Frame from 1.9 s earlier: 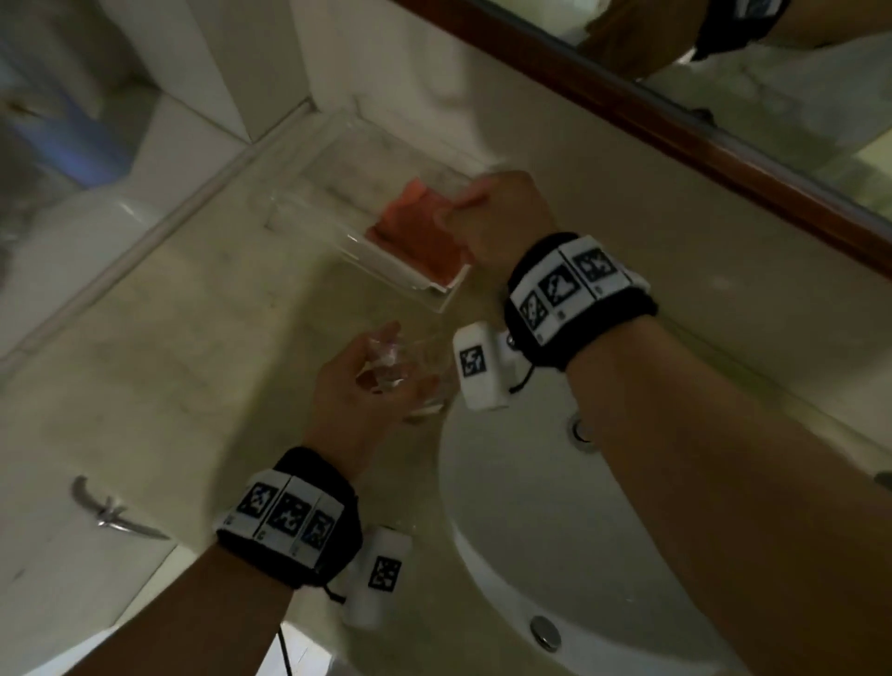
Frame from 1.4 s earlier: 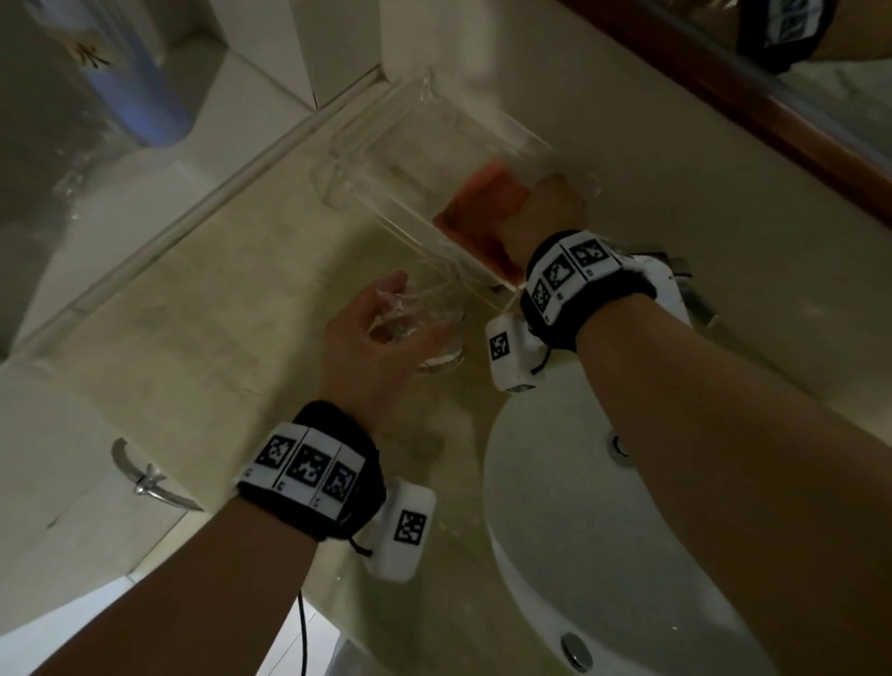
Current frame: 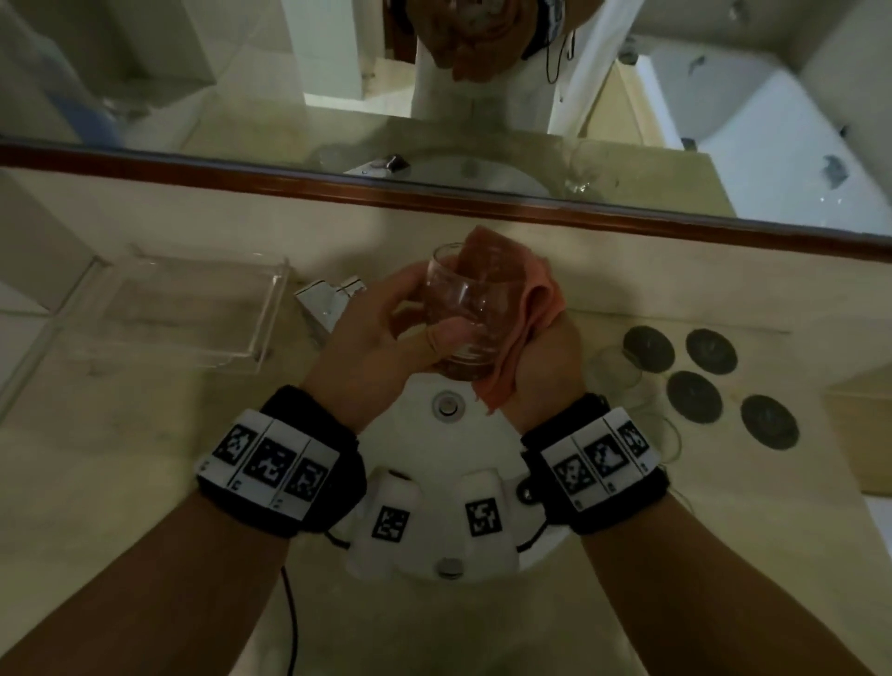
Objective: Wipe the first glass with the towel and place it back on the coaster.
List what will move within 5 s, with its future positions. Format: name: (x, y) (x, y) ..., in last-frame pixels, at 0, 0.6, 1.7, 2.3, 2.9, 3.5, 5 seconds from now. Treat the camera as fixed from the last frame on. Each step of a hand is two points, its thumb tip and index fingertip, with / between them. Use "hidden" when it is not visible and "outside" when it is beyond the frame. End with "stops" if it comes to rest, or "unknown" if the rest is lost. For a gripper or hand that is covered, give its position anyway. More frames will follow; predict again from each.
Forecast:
orange towel: (523, 307) (587, 284) (626, 241) (624, 246) (609, 258) (581, 300) (590, 292)
clear drinking glass: (467, 307) (542, 263) (585, 209) (580, 221) (552, 249) (547, 246) (563, 258)
left hand: (466, 315)/(464, 266) (550, 293)/(537, 245) (620, 229)/(579, 193) (625, 250)/(570, 207) (613, 247)/(595, 186) (597, 318)/(524, 147) (553, 311)/(554, 225)
right hand: (532, 255)/(459, 254) (612, 234)/(524, 232) (684, 186)/(578, 193) (668, 178)/(584, 169) (638, 166)/(574, 214) (568, 281)/(569, 229) (570, 272)/(608, 204)

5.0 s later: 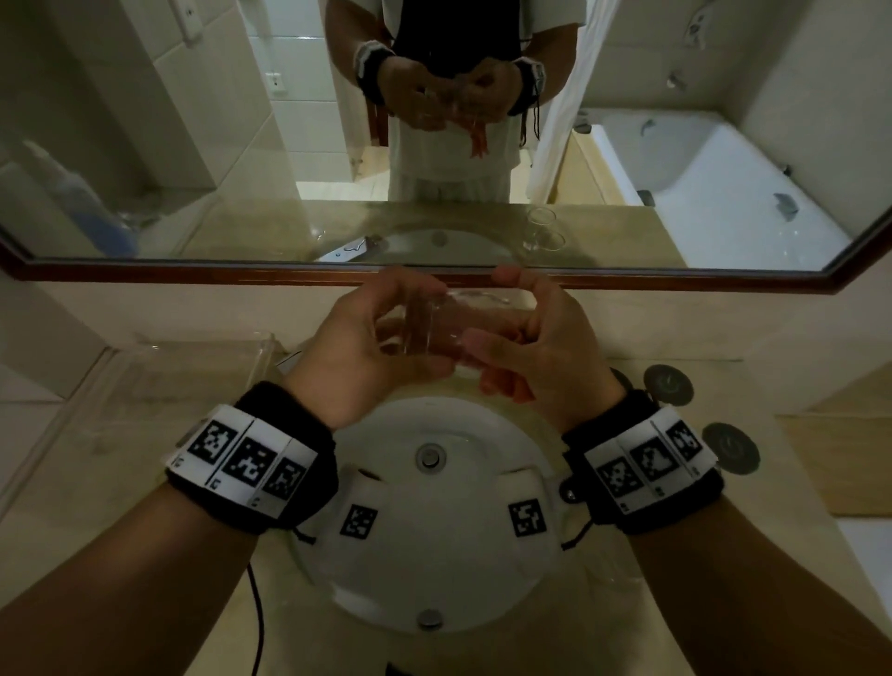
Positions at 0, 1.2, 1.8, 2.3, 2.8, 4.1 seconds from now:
orange towel: (481, 348) (473, 354) (457, 376) (483, 280) (418, 323) (687, 424)
clear drinking glass: (453, 325) (442, 319) (422, 319) (412, 320) (407, 347) (647, 334)
left hand: (450, 366)/(443, 300) (426, 308)/(409, 278) (426, 300)/(419, 283) (447, 364)/(433, 302) (448, 363)/(429, 329) (680, 357)/(672, 302)
right hand: (457, 335)/(491, 279) (465, 376)/(480, 280) (452, 388)/(442, 304) (485, 298)/(470, 245) (439, 330)/(407, 274) (629, 356)/(662, 315)

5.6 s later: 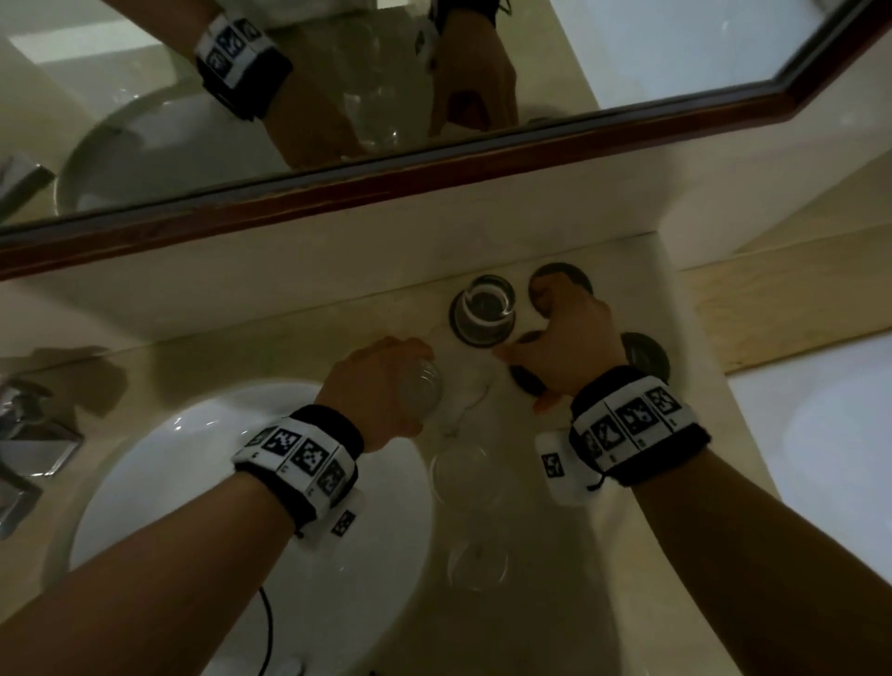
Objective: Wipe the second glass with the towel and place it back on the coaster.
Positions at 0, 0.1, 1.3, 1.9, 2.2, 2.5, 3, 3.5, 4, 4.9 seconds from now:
orange towel: (544, 399) (532, 377) (121, 507) (39, 534) outside outside outside outside outside (83, 412)
clear drinking glass: (418, 386) (411, 376) outside outside outside outside outside outside outside outside
left hand: (425, 426)/(428, 352) (431, 417)/(420, 346) outside outside outside outside outside outside outside outside
right hand: (492, 350)/(534, 285) (495, 348)/(534, 281) (63, 464)/(67, 383) (30, 505)/outside outside outside outside outside outside (23, 405)/(35, 393)

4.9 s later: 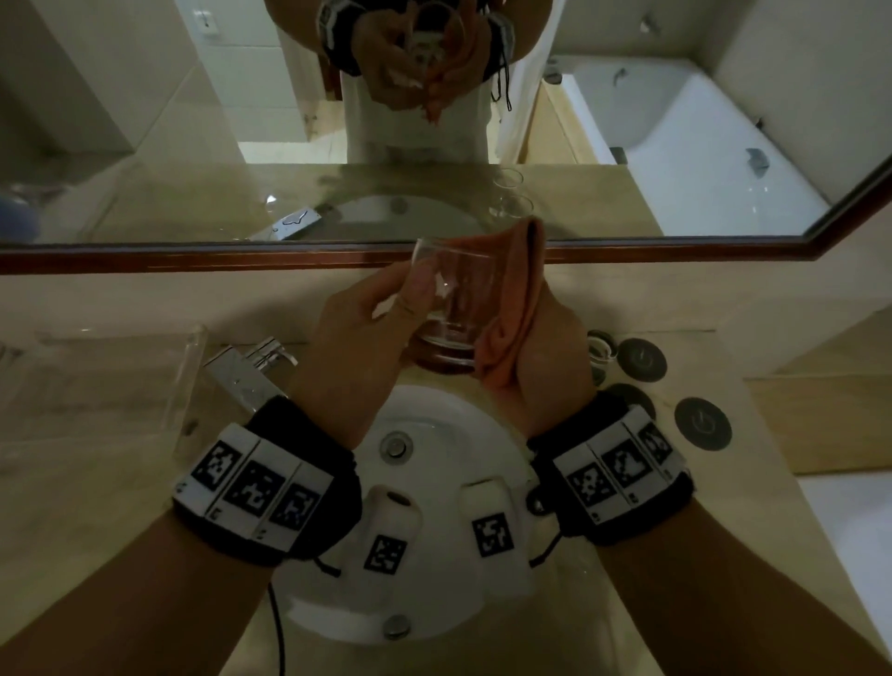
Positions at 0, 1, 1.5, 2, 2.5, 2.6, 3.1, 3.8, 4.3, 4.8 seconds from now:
orange towel: (513, 295) (488, 300) (493, 313) (498, 328) (491, 343) (486, 337) (491, 333) (508, 339) (526, 332) (549, 326)
clear drinking glass: (453, 304) (447, 279) (449, 289) (435, 317) (454, 313) (456, 321) (461, 320) (477, 327) (494, 320) (514, 316)
left hand: (429, 269)/(457, 272) (469, 305)/(441, 262) (441, 264)/(476, 259) (462, 332)/(454, 270) (454, 327)/(432, 279) (428, 285)/(444, 301) (438, 285)/(441, 297) (464, 303)/(462, 299) (471, 284)/(481, 302) (496, 277)/(497, 294)
right hand: (515, 280)/(474, 291) (528, 251)/(474, 256) (520, 257)/(477, 254) (502, 259)/(471, 273) (457, 346)/(481, 273) (450, 349)/(477, 269) (460, 342)/(482, 270) (479, 339)/(497, 271) (485, 336)/(508, 259) (517, 332)/(541, 257)

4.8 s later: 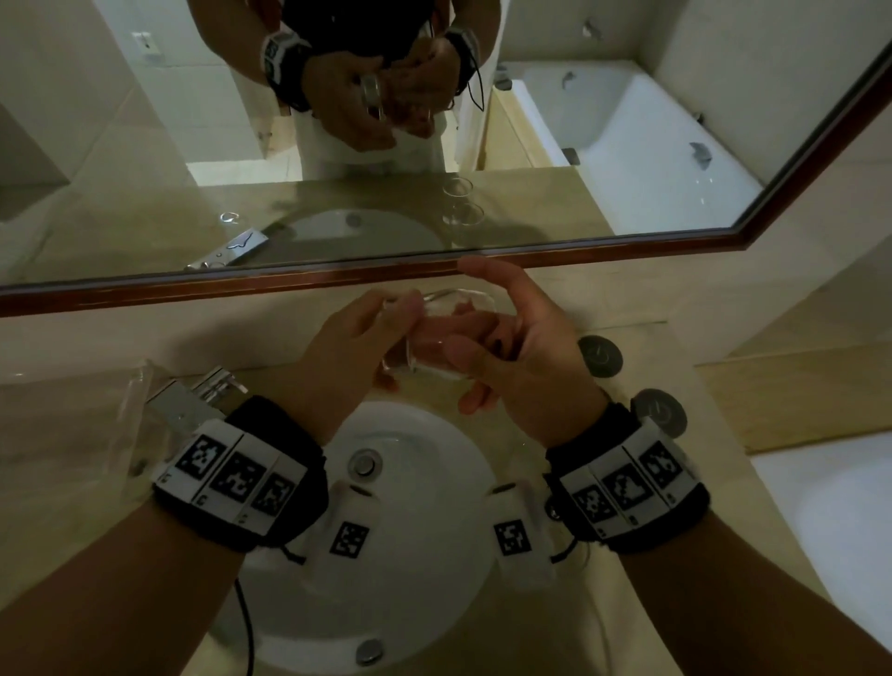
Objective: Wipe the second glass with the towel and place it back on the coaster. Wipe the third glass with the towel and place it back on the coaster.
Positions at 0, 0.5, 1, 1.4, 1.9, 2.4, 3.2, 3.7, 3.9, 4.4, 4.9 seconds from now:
orange towel: (477, 339) (484, 339) (485, 337) (522, 356) (581, 358) (672, 377) (701, 417) (695, 412) (669, 415) (652, 436) (575, 386)
clear drinking glass: (443, 330) (444, 324) (449, 328) (481, 337) (536, 342) (612, 344) (586, 401) (599, 394) stops
clear drinking glass: hidden hidden hidden hidden (543, 465) (543, 465) (543, 465) (543, 465) (543, 465) (548, 470) (509, 403)
left hand: (420, 293)/(427, 309) (441, 318)/(429, 278) (450, 342)/(445, 288) (482, 372)/(491, 305) (554, 362)/(549, 309) (642, 366)/(631, 307) (600, 408)/(613, 378) (631, 413)/(624, 360) (608, 451)/(601, 403) (536, 499)/(558, 444) (530, 421)/(503, 378)
right hand: (445, 346)/(463, 270) (454, 340)/(467, 267) (466, 334)/(482, 270) (518, 321)/(523, 274) (577, 322)/(577, 287) (717, 350)/(691, 346) (744, 399)/(722, 398) (735, 392)/(711, 388) (710, 392)/(681, 392) (697, 410)/(672, 405) (591, 368)/(579, 356)

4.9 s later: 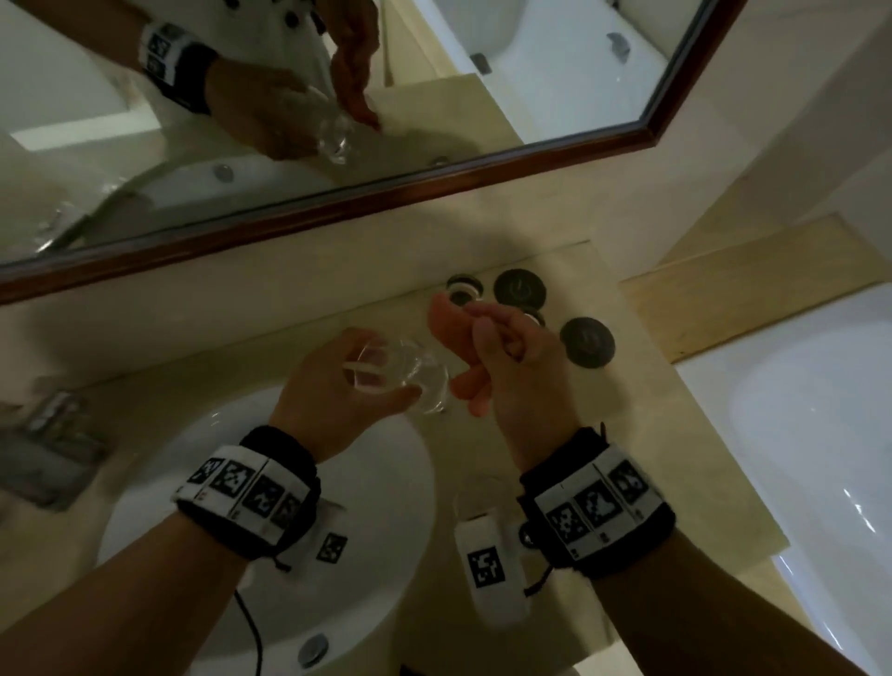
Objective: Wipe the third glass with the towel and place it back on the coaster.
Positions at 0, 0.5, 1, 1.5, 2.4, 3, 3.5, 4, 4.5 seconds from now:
orange towel: (463, 346) (179, 397) (152, 388) (196, 364) (132, 341) (143, 341) (160, 339) (175, 330) (155, 338)
clear drinking glass: (400, 374) (147, 408) (132, 417) (113, 386) (92, 349) (77, 349) (86, 350) (122, 346) (102, 374)
left hand: (423, 392)/(392, 344) (167, 398)/(176, 367) (108, 415)/(79, 384) (79, 402)/(43, 316) (91, 372)/(82, 317) (58, 367)/(72, 310) (81, 380)/(129, 301) (73, 371)/(116, 314) (5, 371)/(116, 309)
right hand: (479, 320)/(463, 308) (209, 399)/(168, 335) (104, 353)/(131, 331) (164, 306)/(141, 314) (90, 318)/(125, 248) (106, 326)/(135, 259) (116, 323)/(152, 251) (128, 300)/(159, 239) (120, 285)/(92, 266)

